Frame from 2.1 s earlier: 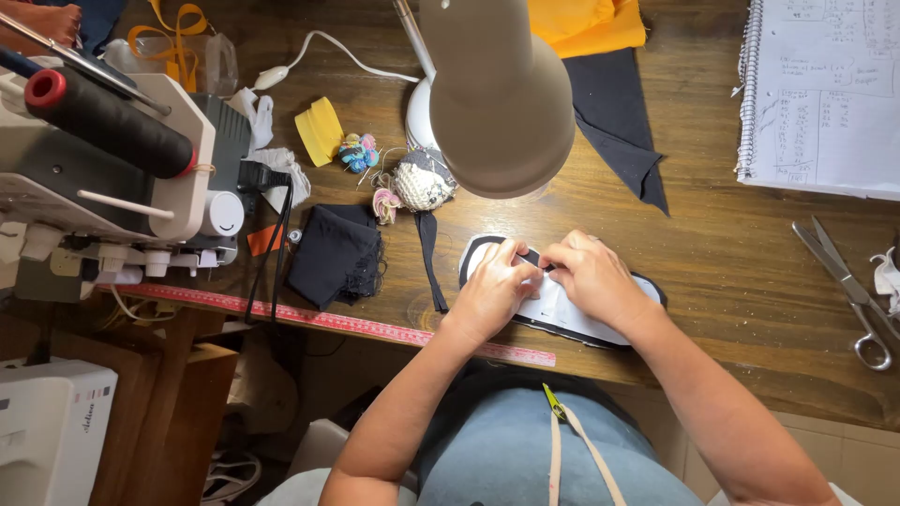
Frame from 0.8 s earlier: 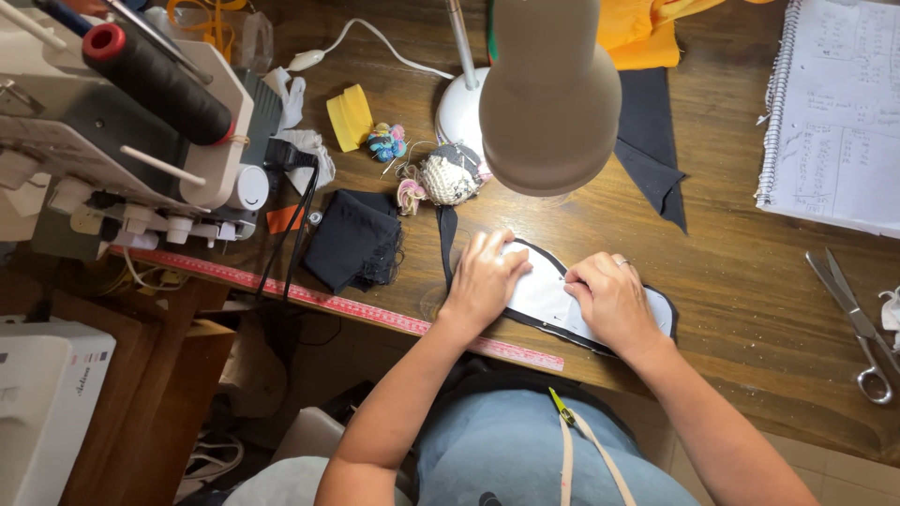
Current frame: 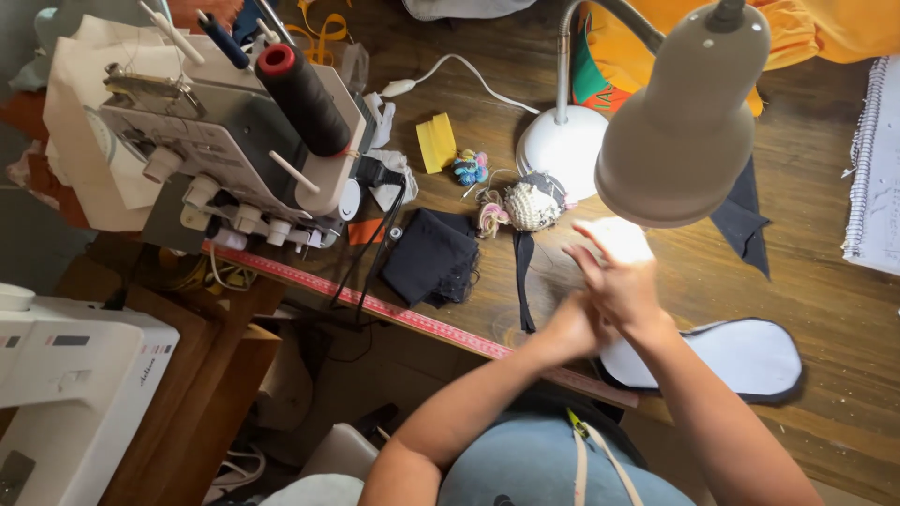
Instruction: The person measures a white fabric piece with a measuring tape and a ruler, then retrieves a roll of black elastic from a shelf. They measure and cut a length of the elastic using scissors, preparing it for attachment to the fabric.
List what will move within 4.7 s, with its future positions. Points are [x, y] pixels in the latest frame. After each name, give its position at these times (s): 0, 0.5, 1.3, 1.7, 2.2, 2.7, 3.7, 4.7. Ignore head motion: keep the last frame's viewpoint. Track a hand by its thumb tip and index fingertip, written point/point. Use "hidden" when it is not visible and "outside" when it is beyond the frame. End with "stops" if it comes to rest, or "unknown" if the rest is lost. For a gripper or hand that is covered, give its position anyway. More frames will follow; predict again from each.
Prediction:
left hand: [613, 328]/[616, 321] [620, 344]/[612, 334] [622, 336]/[623, 331] [621, 335]/[624, 331] [624, 338]/[627, 332] [617, 337]/[619, 329] stops
right hand: [568, 243]/[574, 226] [578, 221]/[567, 225] [647, 337]/[650, 342] [636, 336]/[642, 343] [656, 343]/[655, 346] [645, 346]/[648, 349] [626, 356]/[629, 360] [618, 354]/[625, 361]

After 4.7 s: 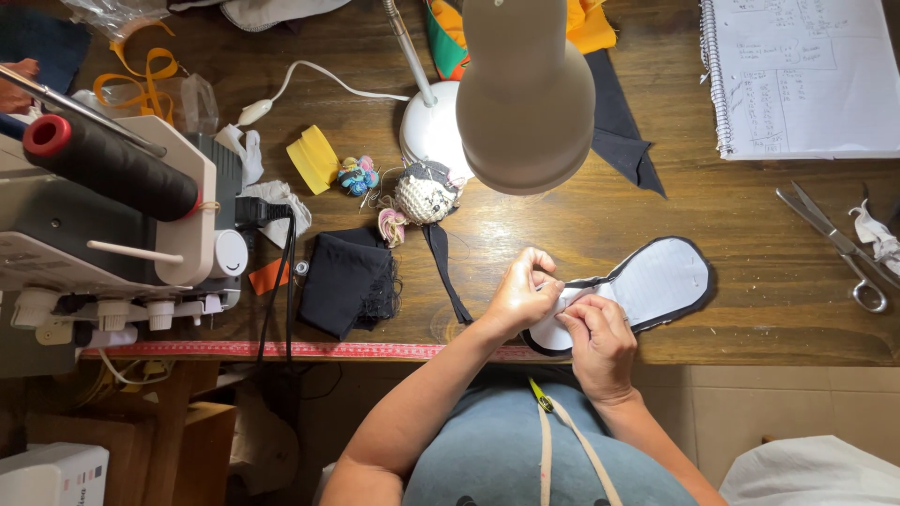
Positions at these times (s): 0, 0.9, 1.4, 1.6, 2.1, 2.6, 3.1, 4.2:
white eye-mask-shaped fabric piece with black edge: [620, 294] [617, 292] [618, 292] [616, 293] [611, 290] [610, 287] [608, 286] [602, 279]
left hand: [559, 285]/[554, 268] [558, 283]/[547, 271] [558, 282]/[547, 270] [558, 281]/[545, 270] [558, 282]/[546, 273] [559, 289]/[541, 260] [547, 281]/[533, 262] [543, 272]/[529, 262]

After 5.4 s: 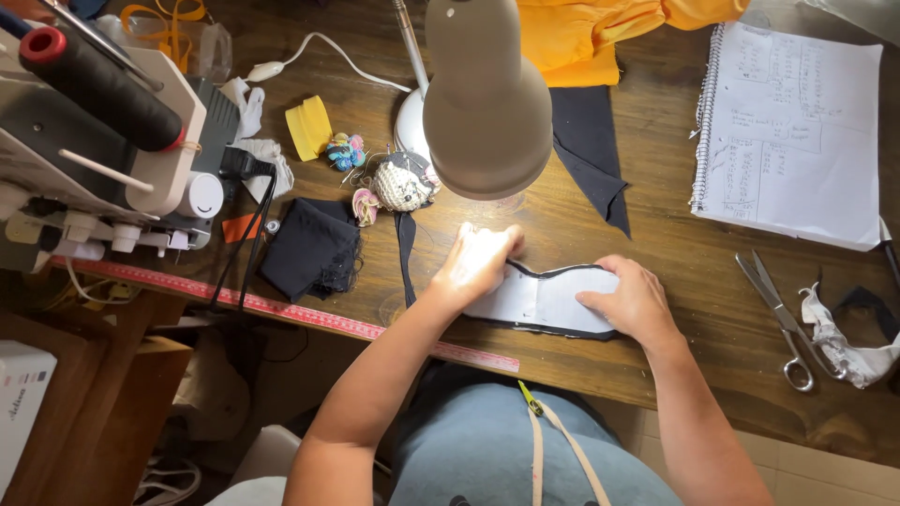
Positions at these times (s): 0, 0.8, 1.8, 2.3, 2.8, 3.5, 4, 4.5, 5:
white eye-mask-shaped fabric piece with black edge: [541, 299] [516, 285] [531, 295] [536, 301] stops
left hand: [504, 271]/[512, 249] [573, 325]/[582, 284] [582, 347]/[602, 313] [595, 345]/[620, 315] [596, 355]/[627, 321] [618, 356]/[623, 322] [636, 341]/[635, 319] unknown
right hand: [580, 298]/[594, 268] [592, 298]/[599, 276] [635, 325]/[646, 313] [638, 350]/[649, 347] [639, 427]/[644, 425] [749, 312]/[754, 314] [847, 161]/[834, 169] outside outside

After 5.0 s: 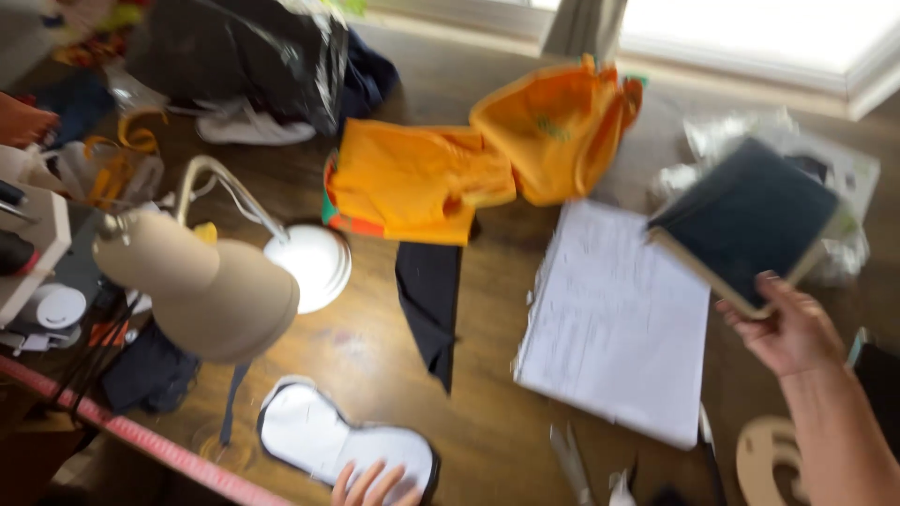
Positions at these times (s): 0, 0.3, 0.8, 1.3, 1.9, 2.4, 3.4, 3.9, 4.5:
blue hardcover notebook: [745, 222] [640, 342] [645, 344] [656, 336] [591, 332] [592, 326] [596, 330] [597, 330] [590, 324]
crumpled translucent white scrap: hidden hidden hidden hidden hidden [582, 286] [609, 296] [631, 306] [631, 306]
right hand: [759, 277]/[754, 285] [673, 392]/[682, 405] [584, 401]/[589, 397] [664, 383]/[697, 373] [536, 391]/[592, 325] [673, 395]/[719, 387] [612, 329]/[610, 325] [530, 310]/[552, 284] [534, 296]/[541, 278]

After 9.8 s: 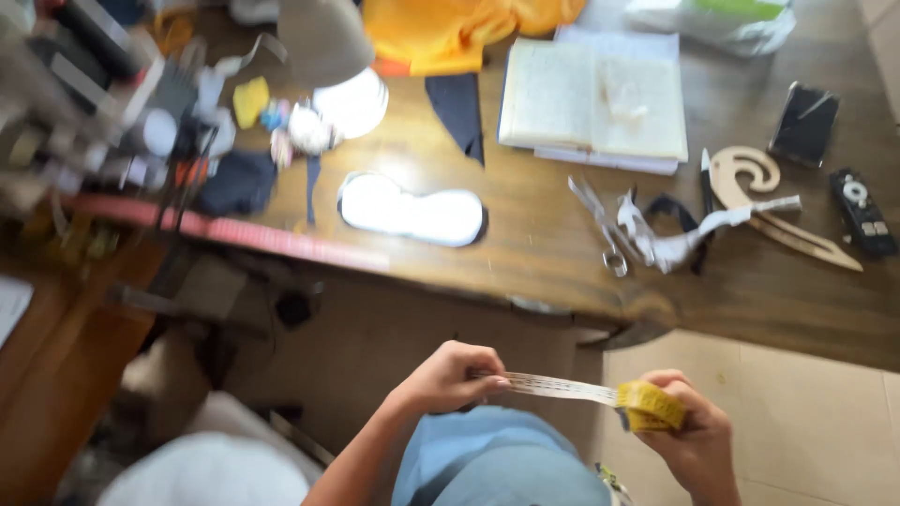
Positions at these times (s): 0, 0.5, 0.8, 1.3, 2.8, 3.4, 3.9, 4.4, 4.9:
yellow and white measuring tape: [640, 403] [547, 261] [549, 241] [550, 233] [552, 241] [545, 220] [445, 234] [424, 225] [422, 223]
left hand: [508, 385]/[501, 388] [446, 249]/[450, 244] [449, 257]/[458, 239] [441, 258]/[460, 239] [439, 263]/[458, 244] [441, 247]/[451, 223] [376, 226]/[377, 216] [356, 214]/[342, 211] [386, 249]/[365, 203]
right hand: [631, 423]/[654, 417] [581, 282]/[571, 256] [552, 188]/[566, 155] [511, 162]/[544, 113] [505, 92]/[549, 64] [491, 127]/[518, 115] [467, 238]/[469, 246] stops

